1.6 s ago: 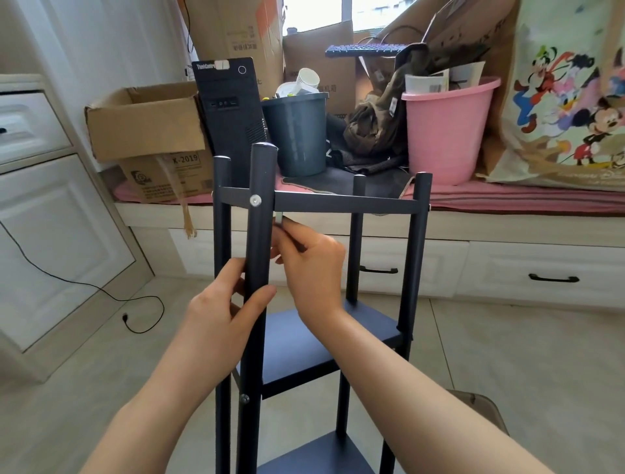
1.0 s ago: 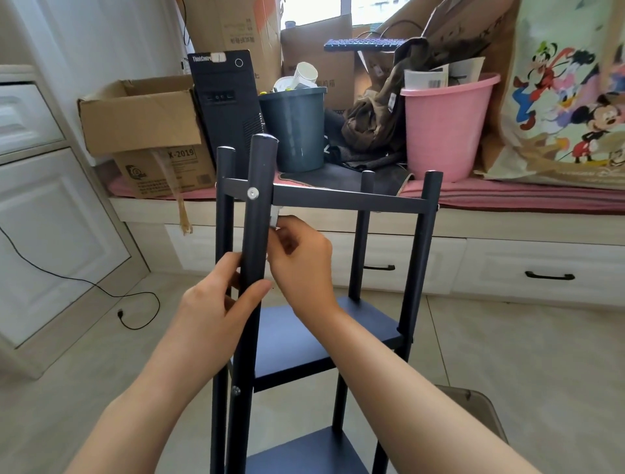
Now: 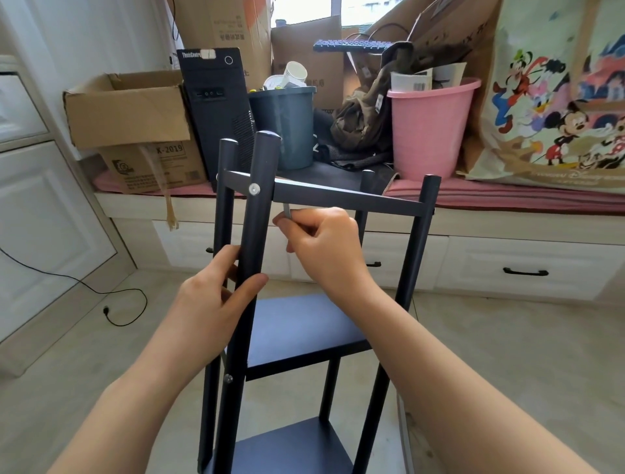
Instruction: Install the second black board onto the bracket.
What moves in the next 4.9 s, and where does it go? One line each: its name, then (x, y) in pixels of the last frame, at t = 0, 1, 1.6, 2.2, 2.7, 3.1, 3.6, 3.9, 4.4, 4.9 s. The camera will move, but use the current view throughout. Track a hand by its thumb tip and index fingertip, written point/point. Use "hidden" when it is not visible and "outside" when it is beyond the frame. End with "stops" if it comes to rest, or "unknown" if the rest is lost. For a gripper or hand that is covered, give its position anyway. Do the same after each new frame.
black three-tier shelf rack: (295, 330) (288, 329) (303, 331) (298, 326) (283, 323) (291, 323) (304, 325) (289, 331) (273, 330) (280, 330)
small silver wrench: (287, 212) (282, 210) (393, 246) (399, 250) (381, 258) (380, 254) (374, 252) (345, 266) (334, 246) (342, 227)
left hand: (264, 271)/(259, 259) (266, 273)/(263, 262) (252, 273)/(249, 259) (231, 268)/(225, 252) (204, 264)/(201, 244) (208, 272)/(207, 259) (215, 280)/(206, 270) (206, 290)/(158, 259) (364, 330)/(348, 292) (368, 314)/(369, 305)
right hand: (283, 216)/(281, 237) (276, 215)/(268, 229) (389, 258)/(384, 269) (387, 262)/(381, 266) (374, 272)/(367, 279) (372, 267)/(374, 282) (369, 263)/(367, 269) (343, 278)/(338, 281) (334, 257)/(355, 290) (333, 248)/(339, 265)

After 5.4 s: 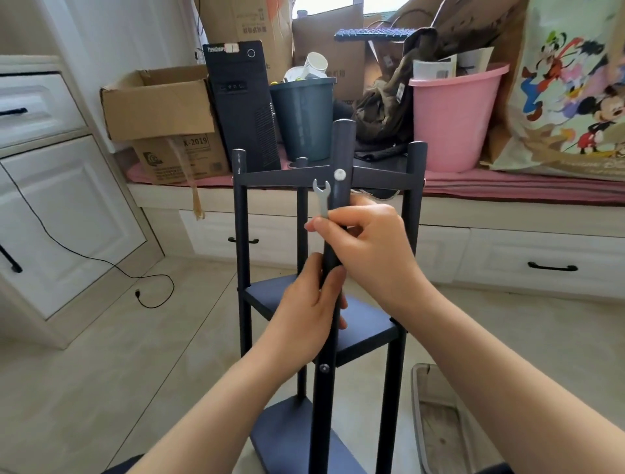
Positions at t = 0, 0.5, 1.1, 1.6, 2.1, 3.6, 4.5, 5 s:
black three-tier shelf rack: (347, 321) (331, 321) (317, 317) (312, 318) (318, 321) (327, 325) (322, 321) (328, 324)
small silver wrench: (323, 201) (304, 196) (313, 203) (306, 188) (306, 190) (321, 195) (316, 198) (328, 194)
left hand: (341, 262)/(343, 277) (306, 254)/(314, 275) (276, 247)/(286, 267) (276, 248)/(280, 274) (285, 255)/(287, 280) (296, 260)/(299, 282) stops
right hand: (314, 220)/(307, 223) (297, 211)/(286, 218) (316, 220)/(298, 229) (311, 196)/(296, 207) (299, 193)/(306, 218) (314, 200)/(312, 220) (310, 210)/(311, 232) (327, 202)/(316, 216)

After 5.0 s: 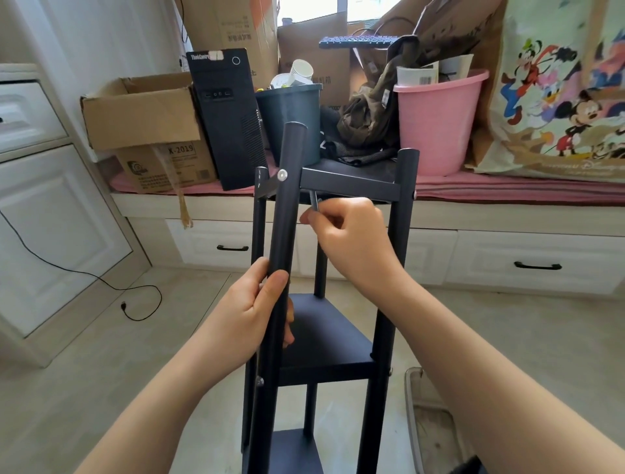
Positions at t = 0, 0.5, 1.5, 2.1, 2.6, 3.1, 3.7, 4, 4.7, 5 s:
black three-tier shelf rack: (317, 335) (313, 338) (306, 332) (304, 330) (307, 322) (323, 319) (325, 320) (322, 313) (323, 315) (326, 318)
small silver wrench: (314, 202) (305, 202) (331, 209) (369, 215) (369, 206) (357, 204) (294, 211) (298, 201) (306, 210) (310, 213)
left hand: (282, 268)/(286, 292) (282, 272)/(283, 293) (270, 265)/(275, 287) (278, 288)/(272, 276) (272, 281)/(267, 270) (275, 284)/(271, 269) (321, 300)/(315, 275) (308, 297)/(302, 287) (299, 302)/(295, 297) (301, 306)/(297, 300)
right hand: (314, 211)/(303, 224) (301, 209)/(304, 231) (335, 225)/(326, 241) (362, 237)/(350, 244) (359, 227)/(349, 233) (352, 227)/(342, 230) (296, 227)/(285, 224) (296, 224)/(284, 226) (302, 222)/(299, 242) (300, 218)/(298, 236)

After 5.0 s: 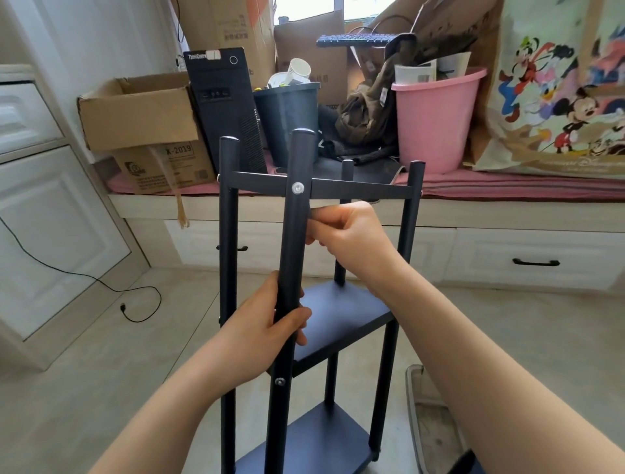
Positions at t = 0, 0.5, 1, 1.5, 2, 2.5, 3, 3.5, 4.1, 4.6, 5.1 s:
black three-tier shelf rack: (328, 318) (323, 325) (321, 321) (333, 319) (335, 320) (325, 326) (319, 322) (324, 319) (326, 318) (323, 318) (315, 316)
small silver wrench: (311, 212) (317, 206) (308, 209) (329, 219) (328, 216) (326, 207) (311, 207) (315, 214) (316, 212) (316, 201) (307, 207)
left hand: (304, 306)/(299, 299) (303, 307)/(300, 302) (296, 307)/(294, 301) (304, 308)/(301, 302) (312, 309)/(309, 303) (308, 308)/(305, 303) (300, 301)/(294, 300) (302, 300)/(297, 296) (303, 302)/(299, 298) (301, 299)/(298, 296) (298, 292)/(299, 282)
right hand: (302, 218)/(300, 235) (302, 214)/(294, 223) (304, 216)/(298, 237) (334, 234)/(322, 244) (321, 223)/(318, 237) (309, 219)/(299, 217) (311, 215)/(301, 227) (320, 226)/(305, 226) (312, 222)/(304, 217) (303, 211)/(298, 212) (308, 219)/(296, 233)

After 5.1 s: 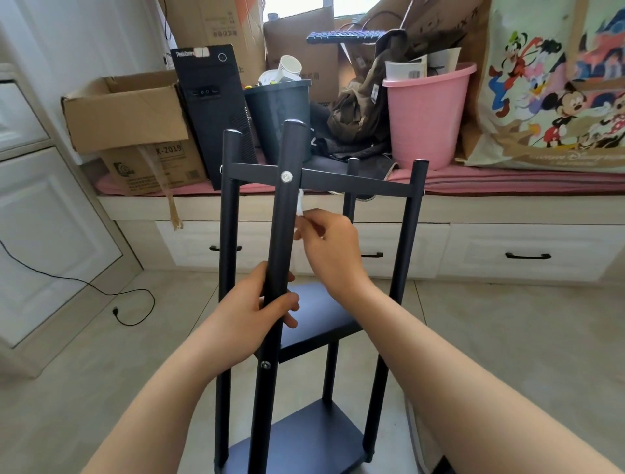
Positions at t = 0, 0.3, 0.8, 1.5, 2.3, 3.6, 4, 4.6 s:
black three-tier shelf rack: (311, 315) (310, 311) (317, 312) (300, 302) (303, 298) (299, 297) (303, 298) (313, 298)
small silver wrench: (300, 205) (313, 228) (294, 207) (310, 191) (338, 343) (295, 333) (292, 332) (287, 325)
left hand: (292, 291)/(293, 281) (294, 289)/(292, 275) (318, 287)/(310, 274) (343, 361)/(330, 354) (309, 348)/(311, 339) (293, 368)/(267, 321) (289, 368)/(269, 317) (270, 383)/(263, 328)
right hand: (301, 217)/(289, 232) (314, 241)/(304, 251) (295, 228)/(282, 236) (304, 207)/(296, 207) (335, 359)/(330, 356) (293, 343)/(288, 342) (283, 340)/(282, 339) (277, 339)/(270, 342)

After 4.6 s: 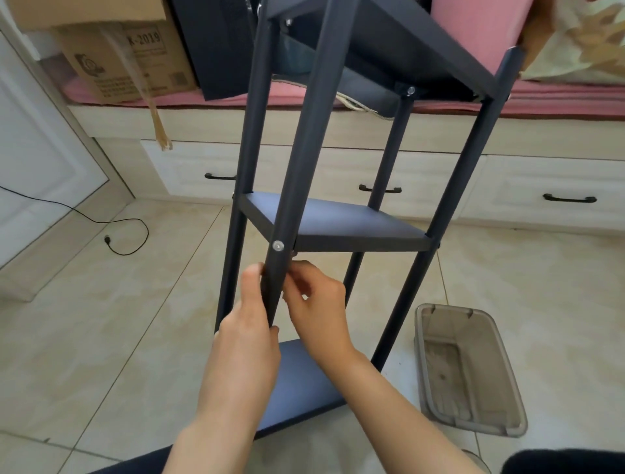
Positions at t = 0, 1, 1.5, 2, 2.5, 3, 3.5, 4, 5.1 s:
black three-tier shelf rack: (327, 224) (322, 222) (318, 222) (316, 222) (313, 221) (315, 223) (335, 230) (348, 233) (331, 243)
small silver wrench: (293, 257) (290, 252) (282, 251) (291, 257) (283, 256) (281, 260) (305, 267) (328, 274) (460, 225)
left hand: (271, 323)/(262, 258) (266, 318)/(260, 251) (263, 319)/(255, 255) (262, 321)/(248, 253) (259, 319)/(249, 253) (261, 321)/(251, 253) (267, 321)/(268, 253) (273, 319)/(277, 254) (228, 319)/(222, 247)
right hand: (280, 273)/(272, 276) (283, 251)/(273, 268) (273, 249)/(267, 271) (287, 270)/(273, 274) (285, 266)/(271, 279) (273, 263)/(269, 273) (280, 256)/(276, 269) (317, 284)/(306, 291) (453, 239)/(447, 257)

